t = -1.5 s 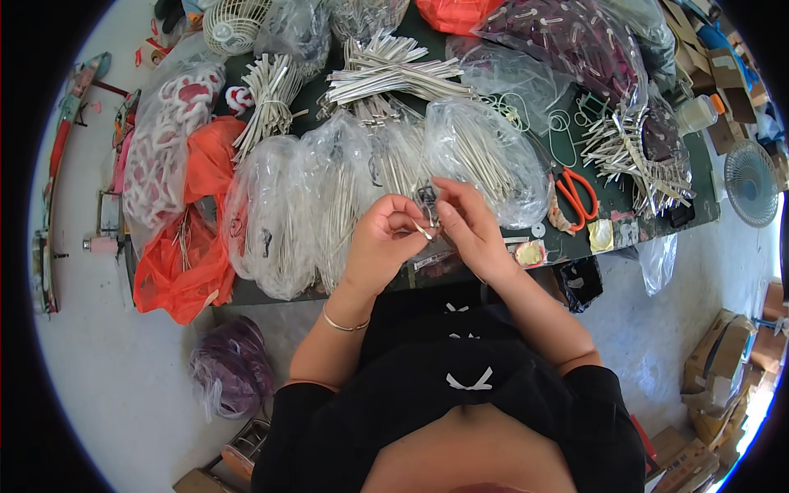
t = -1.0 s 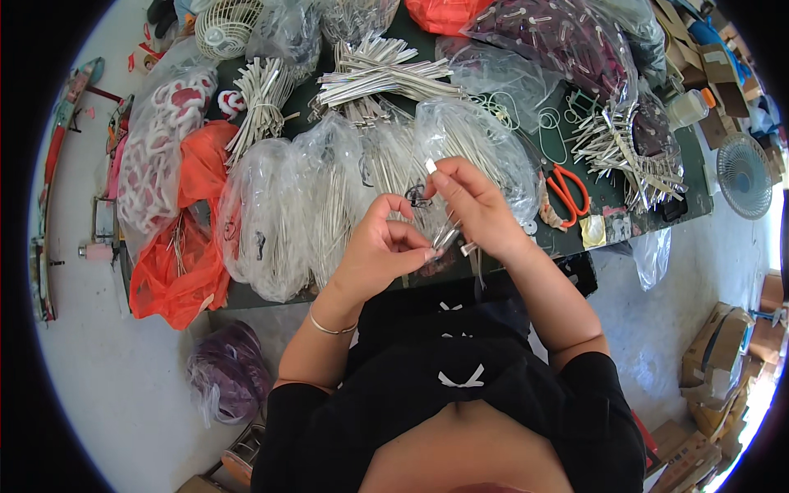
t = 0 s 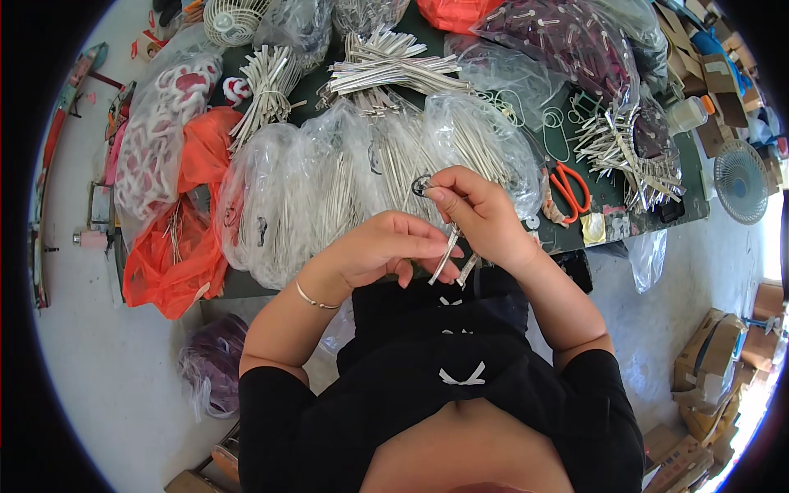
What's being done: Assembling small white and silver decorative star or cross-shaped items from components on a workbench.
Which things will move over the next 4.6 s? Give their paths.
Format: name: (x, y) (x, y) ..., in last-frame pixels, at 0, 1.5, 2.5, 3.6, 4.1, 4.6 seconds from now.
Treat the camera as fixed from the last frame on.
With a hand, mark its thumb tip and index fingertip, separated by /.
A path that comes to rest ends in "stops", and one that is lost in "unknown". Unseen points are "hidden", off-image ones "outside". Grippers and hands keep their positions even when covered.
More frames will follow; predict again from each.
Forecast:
linked bunch of silver strips: (452, 243) (431, 243) (433, 245) (467, 228) (438, 186) (432, 190)
left hand: (441, 250)/(452, 249) (421, 241)/(430, 235) (427, 242)/(432, 244) (438, 244)/(442, 254) (288, 230)/(283, 224) (287, 232)/(283, 232)
right hand: (435, 196)/(432, 193) (460, 248)/(457, 219) (460, 251)/(460, 228) (462, 221)/(460, 223) (430, 192)/(436, 186) (429, 196)/(430, 170)

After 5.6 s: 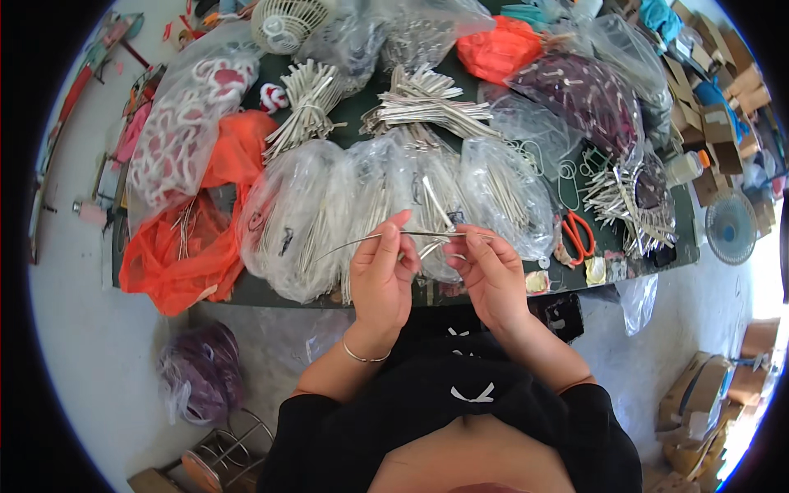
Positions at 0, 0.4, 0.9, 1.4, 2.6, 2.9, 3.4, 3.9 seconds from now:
thin silver strip: (401, 233) (457, 242) (462, 259) (462, 328) (454, 201) (457, 200) (434, 221) (427, 231)
left hand: (385, 228)/(402, 212) (421, 241)/(434, 232) (455, 280)/(454, 276) (470, 310)/(485, 318) (426, 225)/(426, 210) (434, 220)/(428, 214) (429, 234)/(429, 227) (425, 235)/(427, 232)
right hand: (474, 238)/(460, 229) (501, 242)/(493, 230) (477, 250)/(470, 237) (489, 309)/(482, 307) (481, 201)/(480, 205) (481, 201)/(481, 203) (446, 229)/(448, 221) (448, 241)/(438, 231)

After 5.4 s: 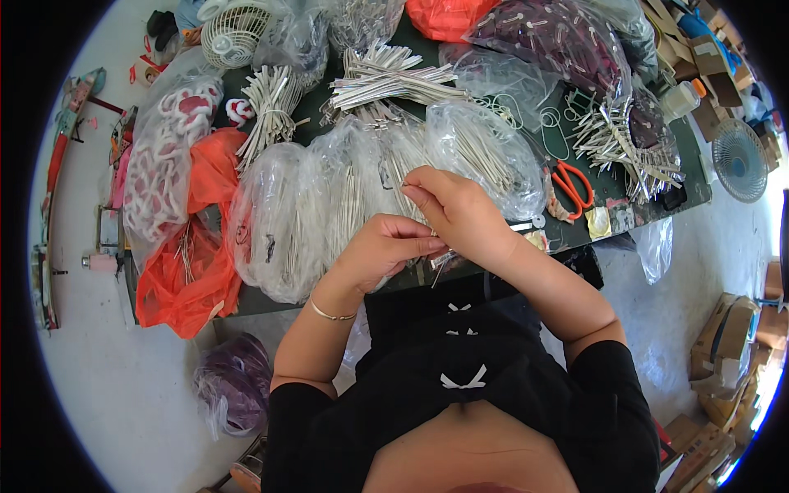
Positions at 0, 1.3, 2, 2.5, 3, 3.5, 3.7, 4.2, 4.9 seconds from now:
linked bunch of silver strips: (444, 254) (437, 237) (444, 240) (441, 199) (444, 201) (433, 225) stops
thin silver strip: hidden hidden hidden hidden hidden hidden (360, 224) (387, 198) (415, 209)
left hand: (435, 241)/(443, 240) (418, 231)/(424, 229) (437, 227)/(446, 230) (383, 234)/(386, 230) (350, 222)/(342, 212) (323, 228)/(328, 204) (326, 233)/(328, 213) (369, 236)/(373, 215) (368, 211)/(367, 198)
right hand: (414, 194)/(415, 185) (450, 238)/(444, 223) (441, 222)/(437, 219) (439, 204)/(443, 208) (440, 199)/(444, 188) (380, 240)/(366, 231) (382, 235)/(372, 227) (398, 189)/(391, 188) (450, 217)/(447, 199)

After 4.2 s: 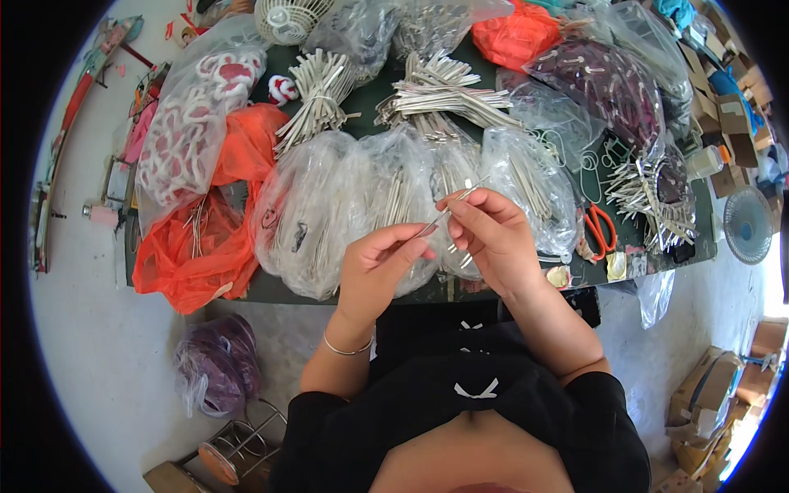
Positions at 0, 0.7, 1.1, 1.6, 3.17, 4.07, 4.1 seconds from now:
linked bunch of silver strips: (461, 249) (461, 249) (461, 249) (461, 249) (453, 234) (460, 243) (460, 243)
thin silver strip: (444, 213) (470, 229) (476, 233) (479, 240) (458, 199) (462, 212) (462, 213)
left hand: (418, 248)/(424, 227) (423, 222)/(423, 209) (472, 249)/(469, 201) (477, 252)/(468, 201) (447, 211)/(446, 192) (462, 221)/(448, 189) (462, 221)/(448, 188)
right hand: (459, 207)/(452, 205) (501, 243)/(503, 225) (488, 245)/(482, 231) (489, 250)/(483, 241) (476, 213)/(479, 203) (477, 218)/(473, 197) (476, 214)/(472, 194)

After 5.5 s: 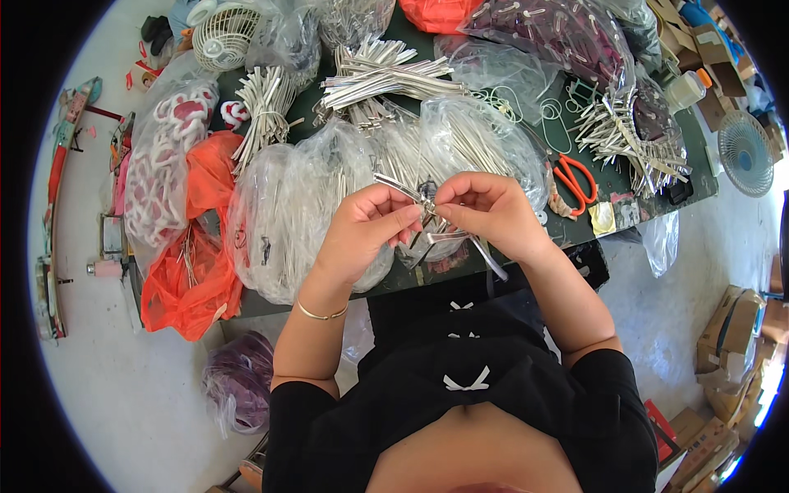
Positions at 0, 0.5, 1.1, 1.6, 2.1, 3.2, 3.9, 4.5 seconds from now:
linked bunch of silver strips: (432, 224) (437, 228) (437, 230) (426, 213) (431, 207) (432, 209) (433, 222) (433, 222)
thin silver strip: hidden hidden hidden hidden hidden (403, 191) (412, 200) (388, 215)
left hand: (415, 210)/(417, 214) (422, 210)/(423, 219) (400, 254)/(403, 255) (361, 240)/(355, 230) (383, 215)/(376, 210) (405, 195)/(394, 194) (405, 208)/(400, 206) (340, 198)/(340, 186)
right hand: (443, 214)/(439, 202) (432, 216)/(426, 197) (434, 221)/(435, 211) (435, 209)/(434, 189) (438, 210)/(438, 185) (442, 217)/(435, 190) (428, 197)/(430, 161) (463, 210)/(444, 210)

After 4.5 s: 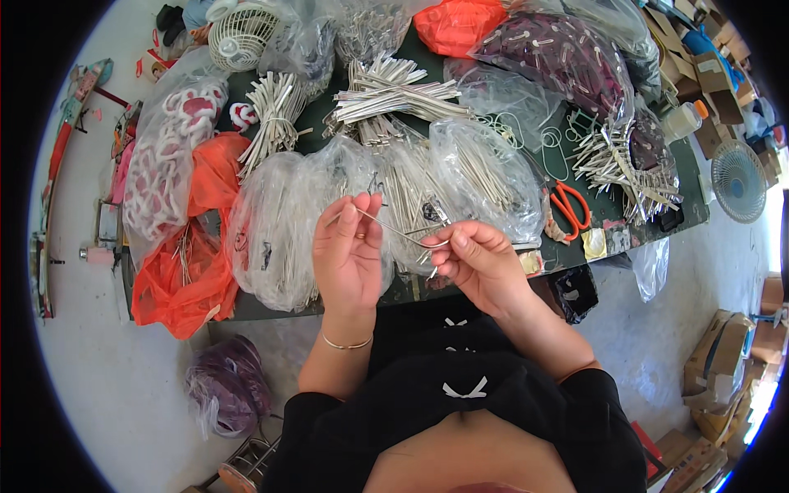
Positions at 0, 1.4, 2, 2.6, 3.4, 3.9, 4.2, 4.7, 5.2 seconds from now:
linked bunch of silver strips: (434, 237) (434, 237) (446, 242) (444, 240) (443, 243) (456, 242) (457, 259) (463, 265) (458, 252)
thin silver strip: (393, 230) (447, 247) (451, 204) (440, 213) (430, 224) hidden hidden hidden hidden
left hand: (347, 210)/(347, 199) (444, 265)/(448, 259) (425, 217)/(422, 205) (424, 220)/(417, 215) (426, 230)/(412, 210) (420, 241)/(407, 218) (425, 239)/(428, 222) (442, 250)/(444, 246) (440, 226)/(440, 225)
right hand: (464, 230)/(446, 229) (462, 258)/(452, 241) (474, 204)/(474, 202) (454, 215)/(458, 212) (449, 231)/(440, 210) (440, 196)/(431, 203) (436, 213)/(427, 216) (439, 224)/(435, 220) (446, 217)/(446, 211)

